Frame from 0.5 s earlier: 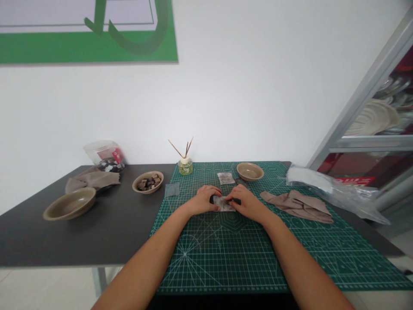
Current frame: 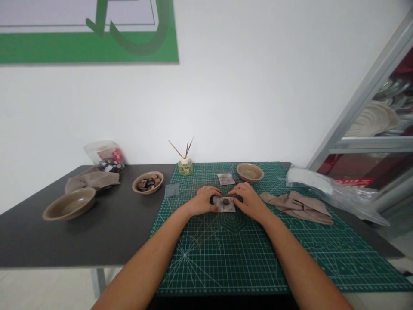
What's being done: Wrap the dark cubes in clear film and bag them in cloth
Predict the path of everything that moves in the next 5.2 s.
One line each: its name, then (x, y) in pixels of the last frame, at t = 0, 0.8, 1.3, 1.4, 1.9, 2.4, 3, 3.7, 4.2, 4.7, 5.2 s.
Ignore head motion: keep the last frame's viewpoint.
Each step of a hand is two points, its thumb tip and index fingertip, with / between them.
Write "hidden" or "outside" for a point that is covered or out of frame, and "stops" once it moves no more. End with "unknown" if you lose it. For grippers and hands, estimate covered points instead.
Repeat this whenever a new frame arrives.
right hand: (231, 197)/(227, 196) (226, 203)/(224, 202) (227, 200)/(226, 199) (227, 202)/(226, 201) (226, 204)/(224, 203) (226, 205)/(226, 206) (229, 203)/(225, 200) (229, 201)/(228, 199) (227, 207)/(225, 204) (228, 204)/(225, 202) (227, 201)/(230, 200)

